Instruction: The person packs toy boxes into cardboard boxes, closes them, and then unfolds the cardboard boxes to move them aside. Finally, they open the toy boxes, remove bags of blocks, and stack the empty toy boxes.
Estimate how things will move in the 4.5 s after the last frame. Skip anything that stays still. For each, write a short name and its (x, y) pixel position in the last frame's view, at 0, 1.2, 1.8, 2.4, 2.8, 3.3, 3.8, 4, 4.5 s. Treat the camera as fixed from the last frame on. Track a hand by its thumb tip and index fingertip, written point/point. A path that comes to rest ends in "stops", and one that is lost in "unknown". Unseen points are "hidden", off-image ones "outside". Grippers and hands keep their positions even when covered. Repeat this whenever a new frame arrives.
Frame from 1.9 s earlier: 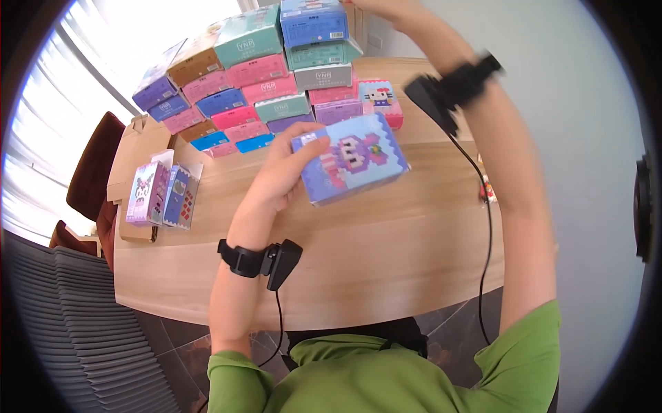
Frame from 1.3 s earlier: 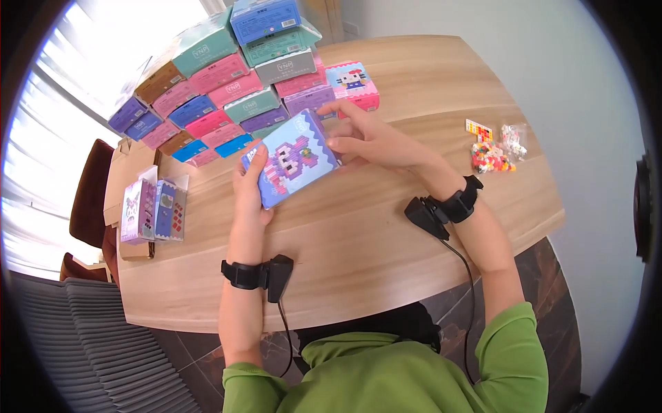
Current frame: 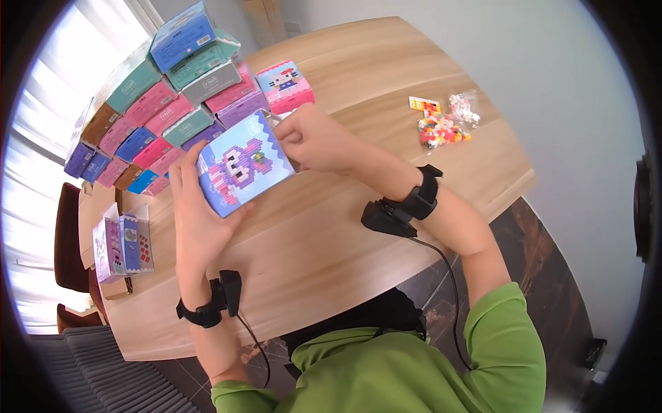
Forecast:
purple rabbit toy box: (244, 164) (95, 240) stops
pink Hello Kitty toy box: (284, 87) (284, 87) (284, 87) (285, 92) (292, 88) (300, 99) (274, 139) (252, 168) (267, 162)
left hand: (244, 201)/(198, 139) (109, 256)/(79, 252) (113, 256)/(76, 259) (135, 262)/(111, 264) (134, 261)/(116, 265) (144, 262)/(127, 260) (241, 250)/(186, 189) (267, 192)/(207, 150) (260, 196)/(232, 140)
right hand: (271, 147)/(268, 156) (319, 57)/(324, 55) (311, 76)/(314, 78) (285, 108)/(265, 71) (292, 111)/(278, 67) (295, 85)/(306, 81) (280, 108)/(286, 112) (263, 153)/(265, 158) (290, 131)/(298, 151)

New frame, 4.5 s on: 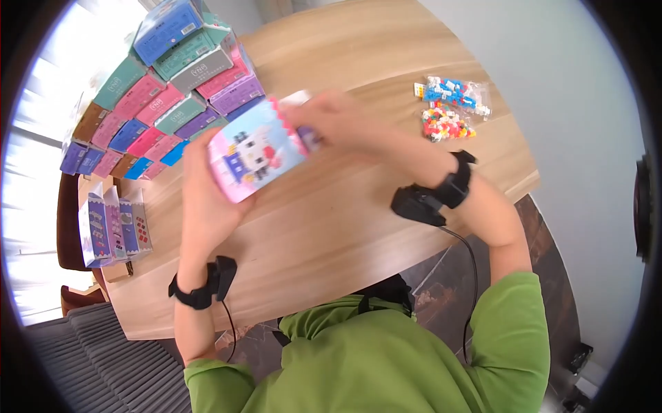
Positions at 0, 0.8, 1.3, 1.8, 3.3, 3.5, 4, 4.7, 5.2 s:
blue Doraemon toy box: (169, 29) (169, 29) (169, 29) (169, 29) (260, 153) (247, 175) (185, 230) (140, 225) (140, 225)
pink Hello Kitty toy box: (258, 150) (43, 256) (76, 224) (74, 233) stops
small purple packet: (308, 137) (493, 134) (486, 136) stops
bag of white and pink blocks: hidden hidden hidden hidden hidden (318, 125) (434, 111) (398, 100) (398, 100)
left hand: (251, 185)/(220, 129) (47, 269)/(43, 272) (82, 234)/(60, 242) (120, 181)/(112, 160) (257, 172)/(212, 130) (225, 195)/(201, 159) (169, 249)/(146, 232) (155, 203)/(129, 189) (130, 172)/(117, 162)
right hand: (281, 119)/(291, 138) (494, 143)/(495, 136) (462, 73)/(449, 41) outside (296, 133)/(288, 135) (340, 114)/(323, 118) (450, 90)/(440, 89) (250, 38)/(256, 41) (231, 20)/(220, 43)

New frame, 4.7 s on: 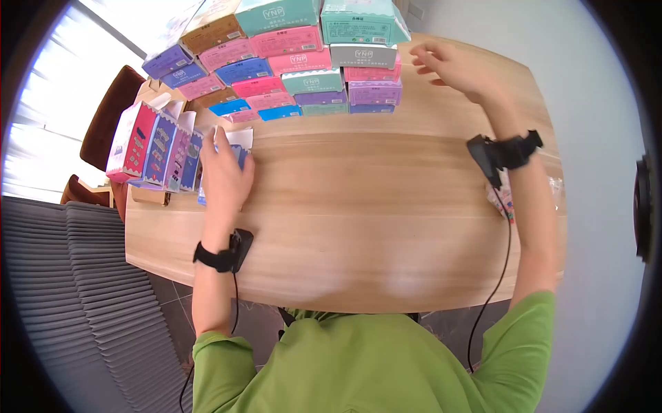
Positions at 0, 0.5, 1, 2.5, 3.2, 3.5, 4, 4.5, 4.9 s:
teal toy box with pink character: (360, 21) (360, 21) (360, 21) (439, 22) (367, 137) (326, 153) (317, 164) (348, 176) (241, 151)
left hand: (244, 155)/(221, 128) (222, 110)/(208, 93) (232, 112)/(219, 84) (228, 204)/(226, 208) (274, 196)/(272, 151) (295, 143)/(288, 121) (286, 144)/(285, 121) (334, 215)/(314, 129) (235, 189)/(201, 146)
right hand: (416, 51)/(412, 53) (396, 19)/(369, 32) (398, 24)/(379, 39) outside (394, 118)/(393, 118) (359, 149)/(367, 128) (370, 151)/(367, 143) (377, 172)/(370, 171) (536, 151)/(524, 148)

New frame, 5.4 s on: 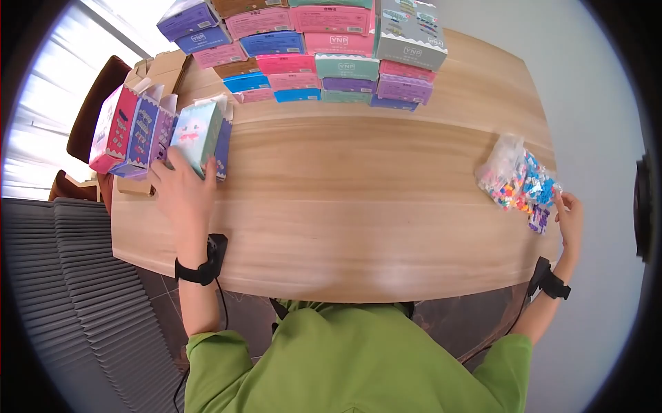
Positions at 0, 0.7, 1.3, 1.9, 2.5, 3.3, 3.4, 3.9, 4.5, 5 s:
teal toy box with pink character: (198, 135) (211, 139) stops
gray toy box: (411, 34) (411, 34) (422, 105) (387, 173) (408, 178) (193, 131) (190, 134) (198, 128) stops
pink duck toy box: (407, 71) (407, 71) (407, 71) (407, 71) (407, 71) (407, 71) (407, 71) (407, 71) (413, 122) (376, 135)
left hand: (209, 163)/(173, 148) (236, 160)/(223, 117) (405, 170)/(373, 102) (367, 173)/(339, 111) (382, 202)/(361, 119) (199, 155)/(150, 152) (203, 152)/(152, 152) (223, 146)/(194, 114) (388, 140)/(354, 91) (367, 132)/(334, 91)
right hand: (557, 192)/(555, 195) (437, 3)/(450, 2) (478, 90)/(496, 116) (450, 180)/(443, 134) (407, 177)/(398, 175) (560, 183)/(564, 181) (557, 177)/(569, 167) (410, 22)/(428, 9) (468, 109)/(482, 133) (429, 147)/(434, 119)

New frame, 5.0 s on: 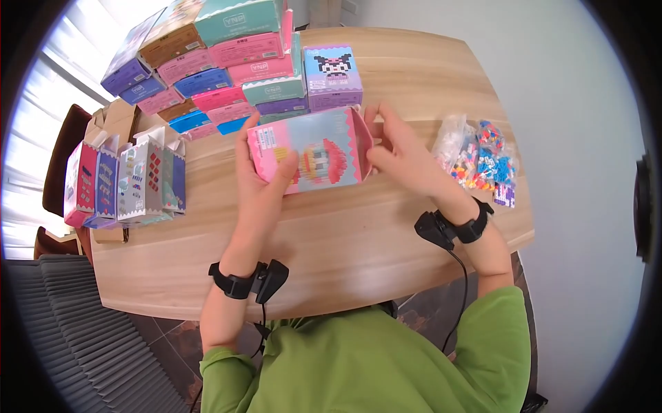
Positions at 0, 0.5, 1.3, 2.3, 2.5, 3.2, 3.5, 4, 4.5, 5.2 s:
pink duck toy box: (308, 151) (295, 155) (266, 165) (310, 180) (296, 190) (123, 160) (126, 184) stops
purple Kuromi toy box: (333, 76) (333, 76) (333, 76) (333, 76) (333, 76) (342, 76) (389, 89) (311, 144) (308, 174) (129, 172)
bag of yellow and red blocks: hidden hidden (493, 200) (477, 188) stops
left hand: (294, 151)/(261, 117) (285, 161)/(245, 128) (246, 165)/(222, 138) (317, 222)/(268, 155) (284, 233)/(271, 160) (159, 171)/(135, 148) (325, 185)/(294, 118) (285, 149)/(261, 118) (308, 184)/(266, 124) (113, 205)/(103, 180)
right hand: (359, 151)/(362, 122) (344, 145)/(333, 123) (507, 197)/(505, 193) (341, 192)/(332, 129) (320, 173)/(311, 138) (347, 52)/(355, 51) (426, 68)/(429, 77) (363, 113)/(365, 105) (338, 178)/(323, 168) (489, 118)/(492, 118)

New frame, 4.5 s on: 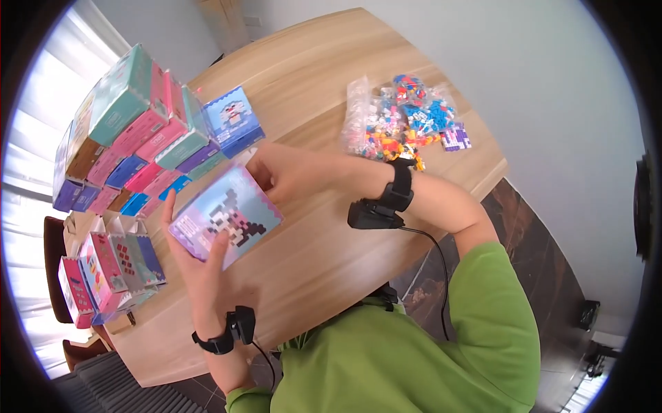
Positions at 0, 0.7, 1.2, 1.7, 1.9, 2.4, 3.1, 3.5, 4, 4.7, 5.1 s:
purple Kuromi toy box: (225, 217) (103, 270) (140, 241) (66, 301) (84, 293) (87, 287) stops
blue Doraemon toy box: (234, 121) (234, 121) (234, 121) (234, 121) (234, 121) (230, 122) (241, 161) (210, 190) (209, 203) (212, 220) (62, 296)
bag of orange, yellow and black blocks: hidden (381, 85) (354, 82) stops
bag of black and white blocks: hidden hidden hidden hidden hidden hidden hidden hidden hidden (245, 168) (369, 102)
left hand: (223, 228)/(174, 191) (102, 301)/(88, 283) (149, 269)/(119, 253) (87, 315)/(60, 321) (96, 308)/(67, 315) (104, 331)/(120, 328) (248, 193)/(229, 173) (203, 198)/(202, 188) (198, 211)/(181, 189) (221, 255)/(160, 212) (83, 303)/(53, 318)
right hand: (251, 209)/(239, 204) (402, 71)/(406, 69) (154, 239)/(150, 212) (148, 192)/(162, 188) (207, 92)/(205, 89) (226, 111)/(238, 92) (265, 142)/(272, 127) (249, 164)/(251, 136) (246, 161)/(237, 145) (263, 159)/(264, 165) (388, 93)/(393, 92)

